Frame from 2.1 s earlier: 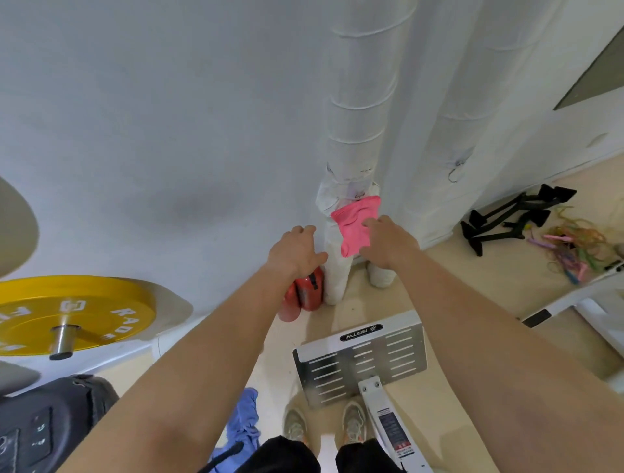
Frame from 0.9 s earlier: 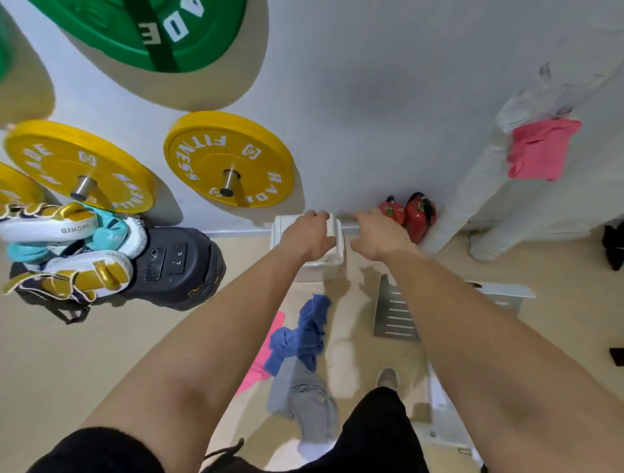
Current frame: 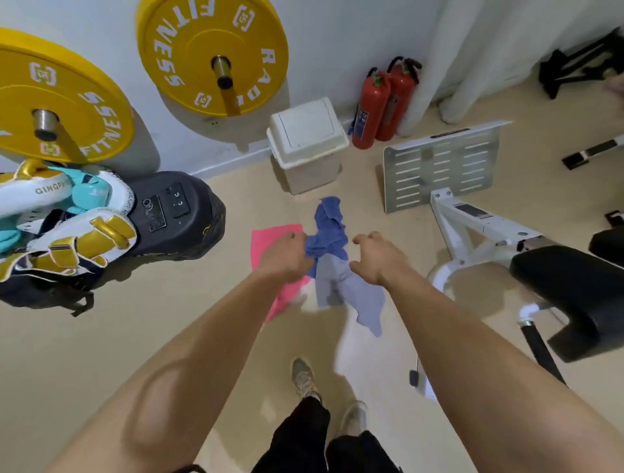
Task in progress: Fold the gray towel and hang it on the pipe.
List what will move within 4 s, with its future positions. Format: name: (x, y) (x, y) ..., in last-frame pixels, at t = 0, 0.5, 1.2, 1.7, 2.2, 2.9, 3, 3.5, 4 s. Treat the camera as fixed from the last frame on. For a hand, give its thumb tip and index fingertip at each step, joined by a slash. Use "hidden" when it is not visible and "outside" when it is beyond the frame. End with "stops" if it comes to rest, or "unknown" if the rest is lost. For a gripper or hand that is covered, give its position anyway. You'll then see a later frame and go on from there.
gray towel: (347, 289) (347, 289) (351, 287) (353, 302) (335, 303) (343, 341) (349, 349) (371, 349) (379, 433)
left hand: (308, 254)/(303, 239) (338, 319)/(333, 305) (338, 301)/(338, 299) (339, 295)/(337, 300) (301, 297)/(300, 297) (337, 311)/(332, 322) (337, 322)/(329, 329) (343, 350)/(351, 348) (400, 409)/(413, 429)
right hand: (355, 262)/(357, 243) (364, 329)/(365, 316) (359, 318)/(357, 316) (367, 298)/(368, 301) (369, 289)/(370, 294) (346, 315)/(348, 321) (359, 320)/(361, 328) (415, 345)/(433, 371) (396, 407)/(407, 397)

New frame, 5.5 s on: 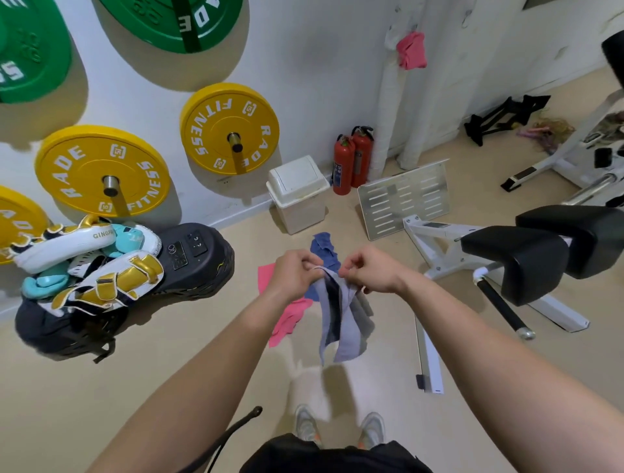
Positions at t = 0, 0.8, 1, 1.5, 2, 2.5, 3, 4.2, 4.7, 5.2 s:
gray towel: (343, 314) (341, 306) (349, 310) (332, 298) (324, 294) (307, 279) (327, 286) (311, 270) (308, 275) (311, 263)
left hand: (319, 273)/(319, 267) (332, 267)/(334, 262) (326, 266)/(334, 261) (338, 269)/(341, 255) (303, 249)/(320, 247) (300, 248)/(308, 243) (301, 246)/(309, 243) (262, 232)/(270, 229) (239, 233)/(245, 229) (235, 225)/(242, 222)
right hand: (350, 274)/(342, 280) (339, 266)/(343, 270) (343, 263)/(342, 267) (337, 256)/(339, 263) (337, 290)/(342, 297) (307, 256)/(316, 261) (336, 254)/(331, 255) (377, 265)/(372, 262) (378, 271)/(367, 277) (372, 252)/(379, 256)

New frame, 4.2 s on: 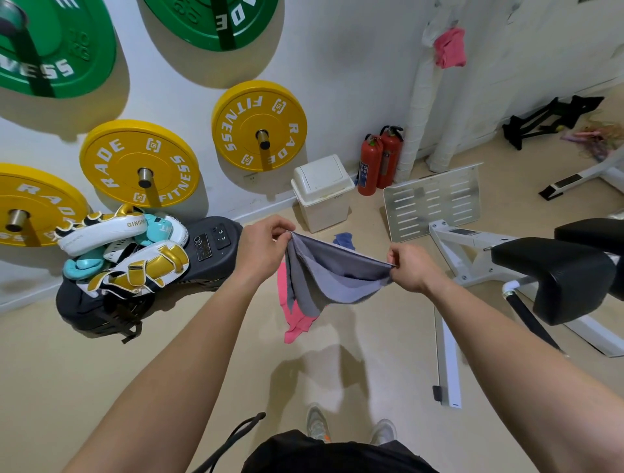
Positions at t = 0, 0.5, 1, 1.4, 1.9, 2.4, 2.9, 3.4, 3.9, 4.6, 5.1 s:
gray towel: (331, 273) (328, 278) (332, 266) (337, 262) (333, 254) (333, 238) (336, 270) (343, 262) (335, 292) (341, 286) (346, 276)
left hand: (285, 232)/(293, 229) (262, 232)/(269, 228) (260, 224)/(266, 221) (264, 228)/(267, 224) (258, 222)/(262, 220) (259, 231)/(264, 227) (261, 217)/(269, 214) (312, 234)/(311, 233) (335, 247)/(335, 246) (339, 243)/(343, 238) (327, 254)/(329, 245)
right hand: (400, 273)/(395, 269) (400, 279)/(389, 284) (396, 259)/(403, 264) (405, 238)/(401, 238) (402, 208)/(398, 212) (400, 210)/(398, 215) (405, 218)/(403, 223) (362, 237)/(368, 238) (344, 250)/(343, 248) (343, 246)/(343, 242) (349, 239)/(345, 235)

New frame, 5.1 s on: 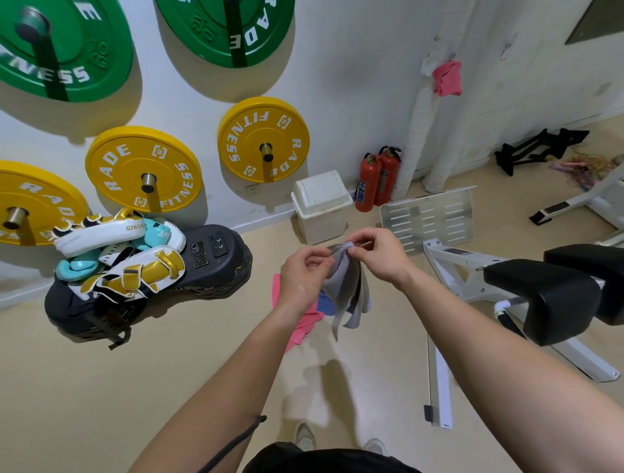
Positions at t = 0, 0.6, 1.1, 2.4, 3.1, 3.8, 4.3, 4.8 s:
gray towel: (346, 285) (349, 270) (335, 273) (337, 286) (338, 246) (332, 279) (339, 278) (336, 269)
left hand: (328, 263)/(331, 255) (321, 281)/(327, 272) (317, 256)/(309, 248) (344, 250)/(343, 245) (284, 278)/(286, 275) (322, 253)/(312, 245) (305, 245)/(301, 244) (304, 243)/(299, 247)
right hand: (350, 249)/(346, 246) (357, 230)/(350, 231) (376, 244)/(374, 245) (337, 249)/(337, 233) (396, 178)/(396, 179) (317, 252)/(306, 237) (334, 243)/(333, 244) (342, 228)/(345, 218)

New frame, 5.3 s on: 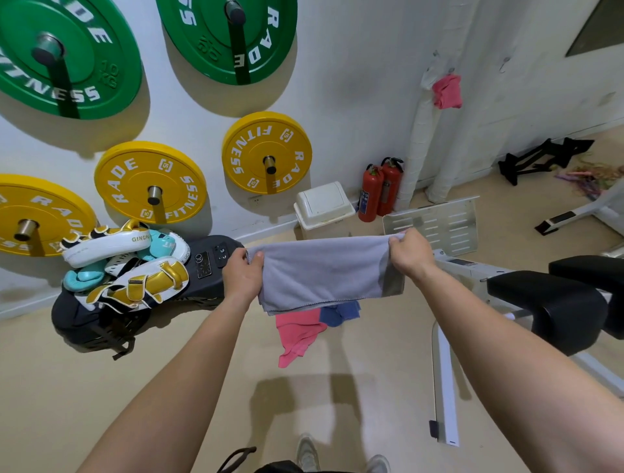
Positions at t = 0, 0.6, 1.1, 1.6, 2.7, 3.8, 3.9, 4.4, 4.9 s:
gray towel: (329, 273) (339, 285) (337, 280) (336, 296) (340, 277) (400, 259) (407, 255) (409, 208) (424, 138)
left hand: (258, 252)/(254, 264) (329, 258)/(324, 260) (322, 272)/(336, 263) (336, 271)/(319, 271) (331, 265)/(317, 227) (372, 252)/(365, 250) (377, 254)/(371, 247) (386, 207)/(380, 201) (407, 131)/(404, 127)
right hand: (397, 238)/(400, 244) (335, 256)/(346, 256) (338, 261)/(337, 260) (337, 282)/(336, 266) (363, 262)/(361, 248) (419, 231)/(419, 234) (422, 228)/(424, 231) (424, 185)/(427, 189) (442, 123)/(448, 122)

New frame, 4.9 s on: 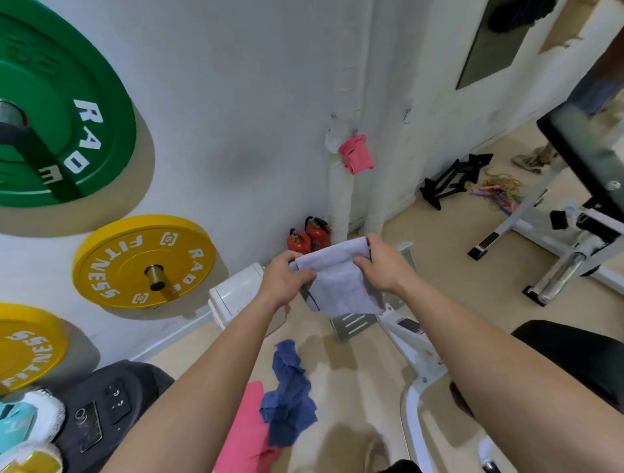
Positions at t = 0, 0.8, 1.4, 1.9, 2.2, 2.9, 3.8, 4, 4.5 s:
gray towel: (338, 279) (380, 125) outside outside outside outside outside outside outside
left hand: (312, 272)/(308, 264) (362, 111)/(354, 110) outside outside outside outside outside outside outside
right hand: (358, 256)/(364, 248) (398, 102)/(399, 104) outside outside outside outside outside outside outside

